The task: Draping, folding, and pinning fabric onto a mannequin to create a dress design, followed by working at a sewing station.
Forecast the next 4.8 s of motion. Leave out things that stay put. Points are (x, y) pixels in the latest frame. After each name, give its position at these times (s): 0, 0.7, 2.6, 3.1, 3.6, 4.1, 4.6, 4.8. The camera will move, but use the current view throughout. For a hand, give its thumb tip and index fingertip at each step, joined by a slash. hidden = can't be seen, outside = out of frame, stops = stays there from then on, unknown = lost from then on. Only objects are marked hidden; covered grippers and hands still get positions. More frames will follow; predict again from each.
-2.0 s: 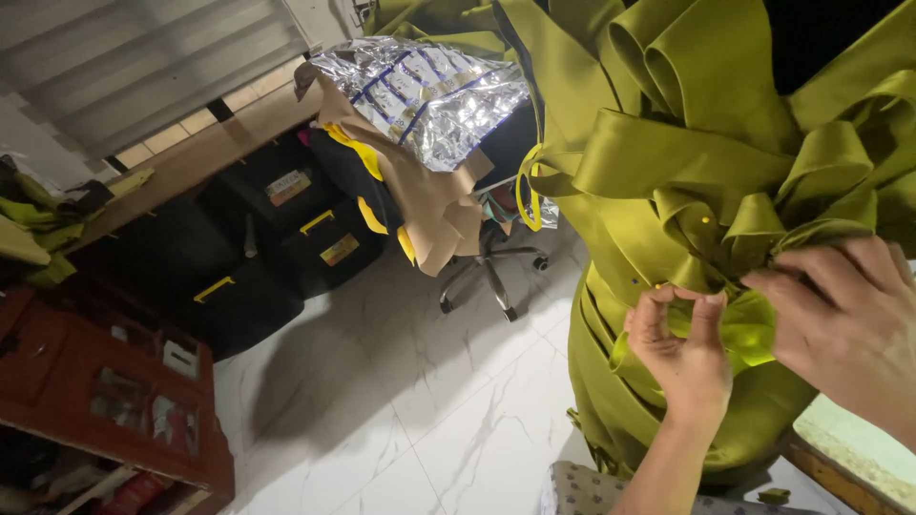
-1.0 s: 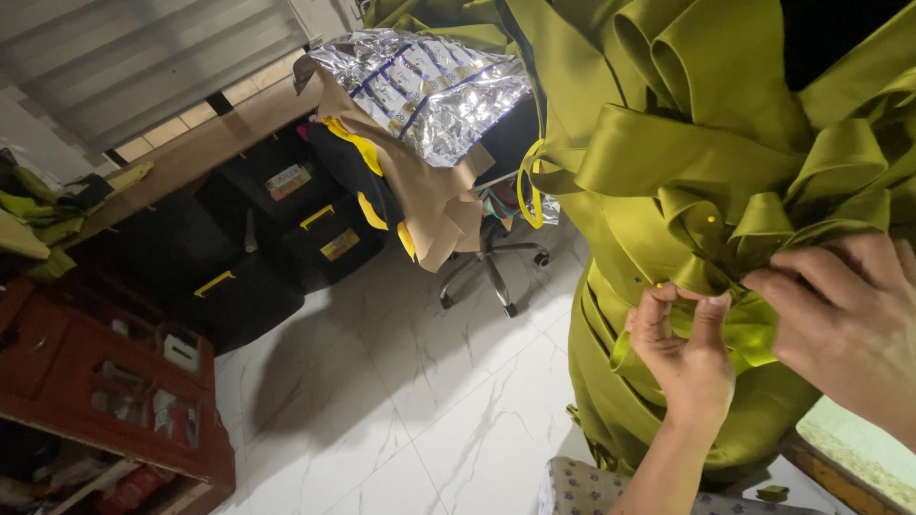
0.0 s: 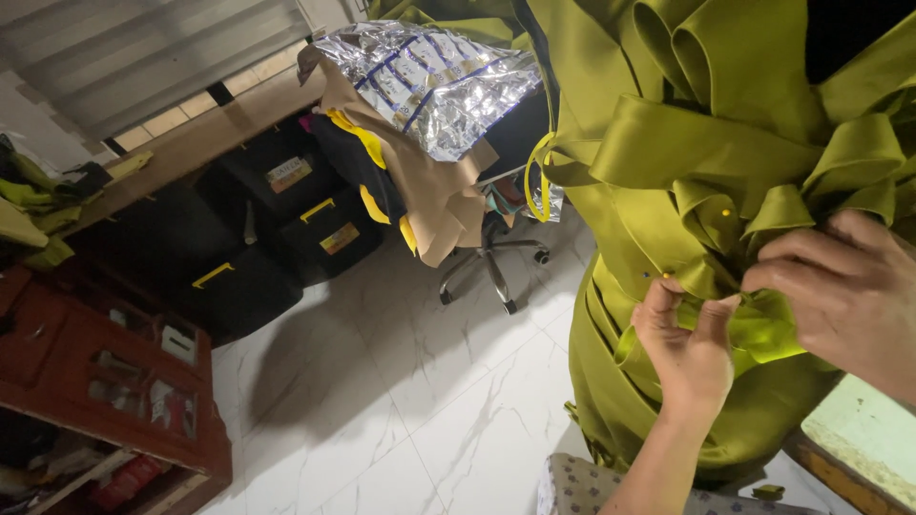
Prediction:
sewing needle with green thread: (740, 290) (728, 297) (886, 326) (762, 281) (763, 281) (757, 281) (777, 274) (777, 274)
green satin fabric loop: (708, 279) (711, 273) (728, 273) stops
left hand: (732, 298)/(694, 300) (723, 289)/(705, 293) (743, 288)/(727, 295) (737, 289)/(713, 297) (740, 287)/(717, 297) (741, 286)/(714, 290) (741, 292)/(719, 295) (733, 295)/(708, 295)
right hand: (793, 262)/(756, 281) (769, 302)/(736, 296) (908, 321)/(899, 340) (828, 280)/(778, 276) (829, 276)/(777, 273) (791, 270)/(779, 280) (840, 270)/(792, 270) (855, 265)/(791, 275)

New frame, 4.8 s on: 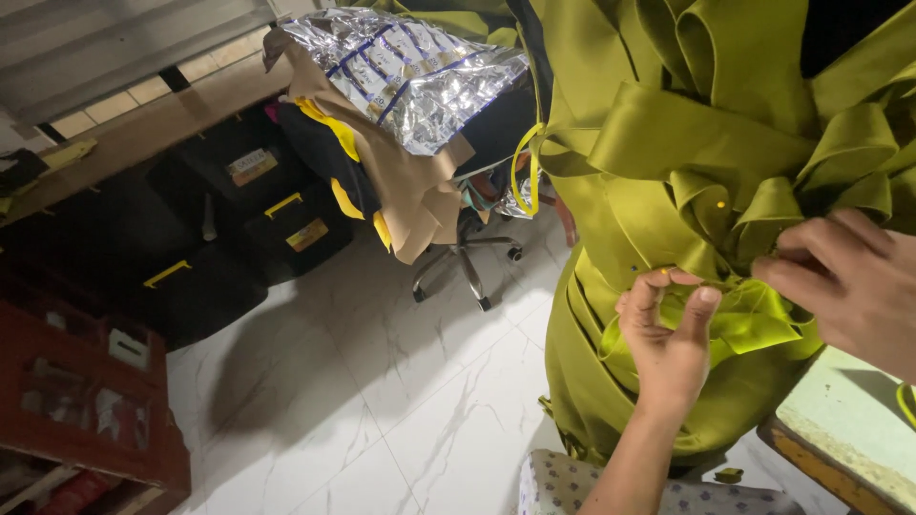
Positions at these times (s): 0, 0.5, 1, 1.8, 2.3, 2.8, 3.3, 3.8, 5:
sewing needle with green thread: (750, 267) (740, 270) (741, 269) (744, 270) (776, 271) (760, 367) (716, 289) (718, 289) (749, 273)
left hand: (711, 288)/(688, 288) (711, 286)/(690, 286) (710, 282)/(689, 287) (715, 282)/(694, 286) (704, 284)/(683, 289) (700, 291)/(653, 287) (698, 286)/(650, 274) (699, 280)/(645, 273) (705, 288)/(671, 291)
right hand: (821, 258)/(764, 268) (812, 257)/(754, 269) (808, 261)/(758, 266) (800, 265)/(766, 278) (830, 271)/(787, 270) (808, 352)/(771, 361) (774, 334)/(750, 345) (766, 331)/(746, 343) (805, 273)/(755, 272)

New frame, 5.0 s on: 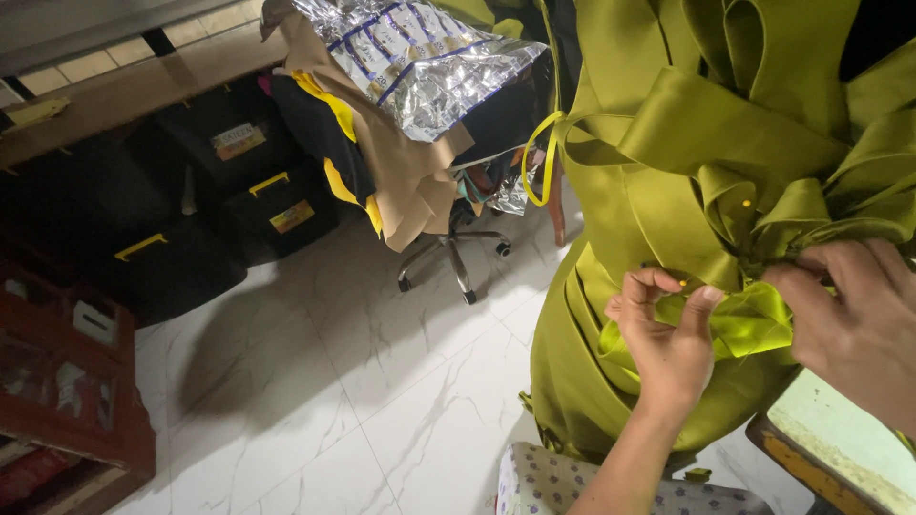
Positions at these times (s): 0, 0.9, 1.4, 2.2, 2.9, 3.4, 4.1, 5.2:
sewing needle with green thread: (760, 276) (756, 273) (742, 283) (764, 261) (747, 265) (748, 267) (744, 289) (749, 283)
left hand: (714, 289)/(679, 290) (718, 291)/(683, 295) (718, 291)/(682, 296) (718, 293)/(681, 303) (714, 292)/(687, 310) (716, 292)/(686, 290) (716, 280)/(675, 298) (719, 283)/(689, 295)
right hand: (815, 279)/(766, 275) (826, 279)/(791, 293) (773, 248)/(792, 289) (815, 267)/(776, 270) (827, 268)/(778, 276) (795, 262)/(769, 277) (788, 272)/(752, 289) (766, 277)/(767, 280)

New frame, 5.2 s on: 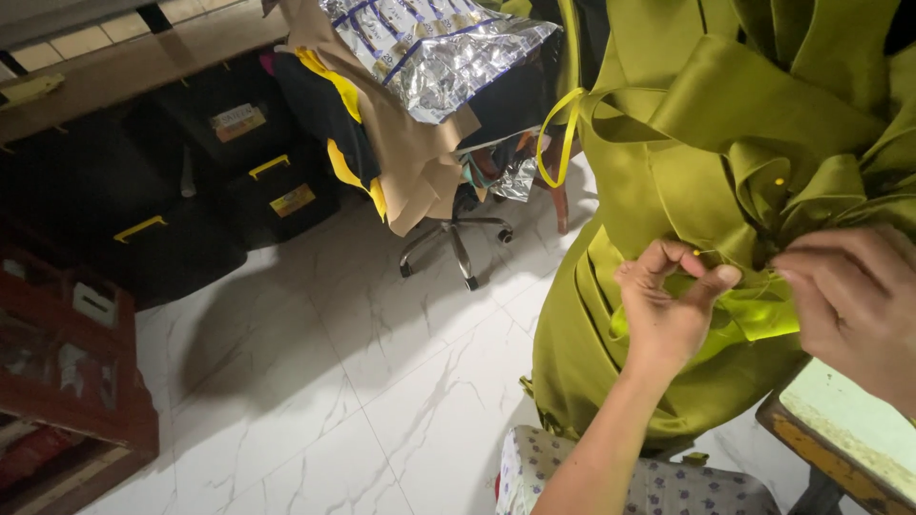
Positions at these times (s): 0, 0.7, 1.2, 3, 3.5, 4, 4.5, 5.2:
sewing needle with green thread: (766, 267) (758, 268) (734, 280) hidden hidden hidden hidden (766, 313)
green satin fabric loop: (739, 249) (734, 242) (730, 236) (731, 251) (731, 244) (720, 246) (726, 254) (722, 256)
left hand: (735, 267)/(704, 279) (735, 269)/(734, 273) (736, 266)/(734, 264) (716, 278)/(745, 282) (742, 271)/(744, 275) (741, 264)/(719, 280) (729, 270)/(705, 276) (722, 271)/(702, 278)
right hand: (784, 261)/(785, 264) (793, 269)/(775, 278) (765, 307)/(736, 282) unknown

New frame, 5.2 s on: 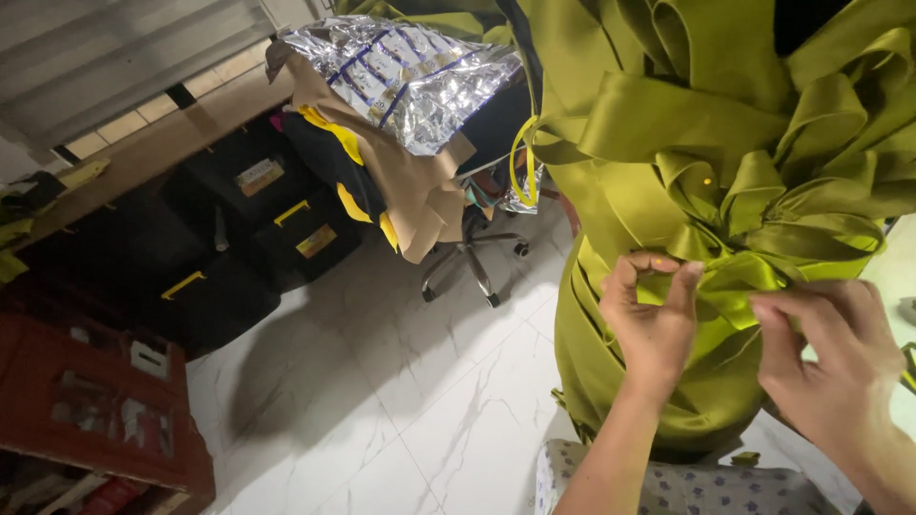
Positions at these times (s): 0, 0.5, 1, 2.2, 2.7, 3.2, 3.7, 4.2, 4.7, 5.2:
sewing needle with green thread: (746, 298) (723, 270) (719, 271) (729, 271) (728, 278) (726, 278) (726, 273) (721, 275) (744, 278) (735, 259)
green satin fabric loop: (693, 248) (694, 251) (699, 256) (706, 258) (705, 264) (706, 260) (706, 257) (711, 260) (715, 272) (719, 261)
left hand: (696, 262)/(676, 271) (695, 266)/(674, 278) (697, 269)/(679, 280) (701, 277)/(683, 285) (695, 279)/(682, 290) (693, 280)/(687, 285) (687, 280)/(683, 275) (686, 282)/(683, 278) (687, 277)/(681, 279) (678, 282)/(686, 277)
right hand: (768, 293)/(760, 296) (769, 267)/(739, 281) (776, 279)/(732, 273) (779, 280)/(748, 282) (777, 280)/(754, 294) (763, 259)/(756, 284) (773, 261)/(743, 276) (738, 248)/(763, 284) (769, 267)/(770, 264) (765, 249)/(757, 255)

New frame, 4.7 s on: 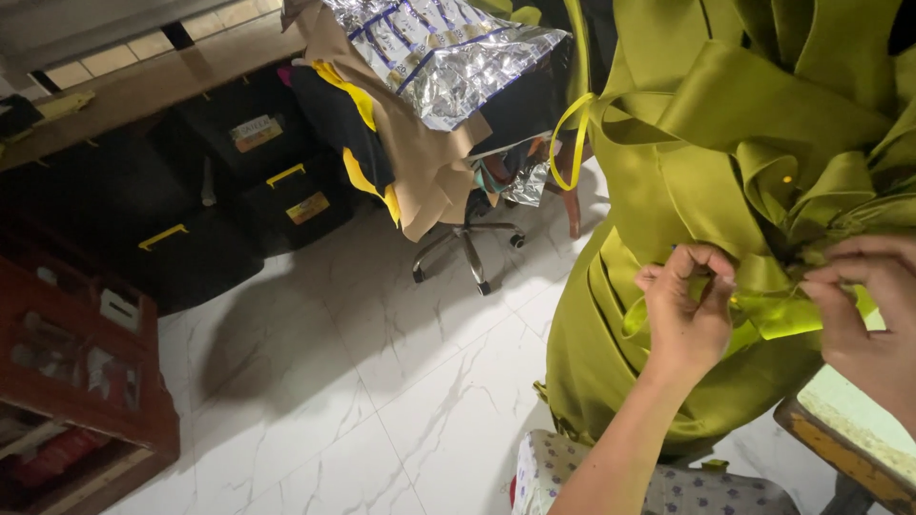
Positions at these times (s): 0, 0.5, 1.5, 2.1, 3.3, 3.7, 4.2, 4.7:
sewing needle with green thread: (794, 283) (787, 262) (740, 285) (737, 268) (679, 344) (691, 379) (661, 426) (661, 433)
green satin fabric loop: (761, 275) (765, 264) (765, 261) (767, 236) (766, 259) (764, 264) (759, 253) (757, 256)
left hand: (728, 277)/(726, 278) (715, 281)/(730, 276) (710, 265)/(736, 259) (702, 266)/(737, 256) (701, 261)/(738, 256) (763, 280)/(749, 268) (758, 267)/(739, 271) (739, 265)/(732, 266)
right hand: (816, 275)/(820, 272) (816, 257)/(807, 262) (790, 305)/(778, 307) (767, 269)/(756, 280) (700, 348)/(685, 351) (728, 402)/(722, 416) (673, 470)/(655, 468) (688, 449)/(682, 455)

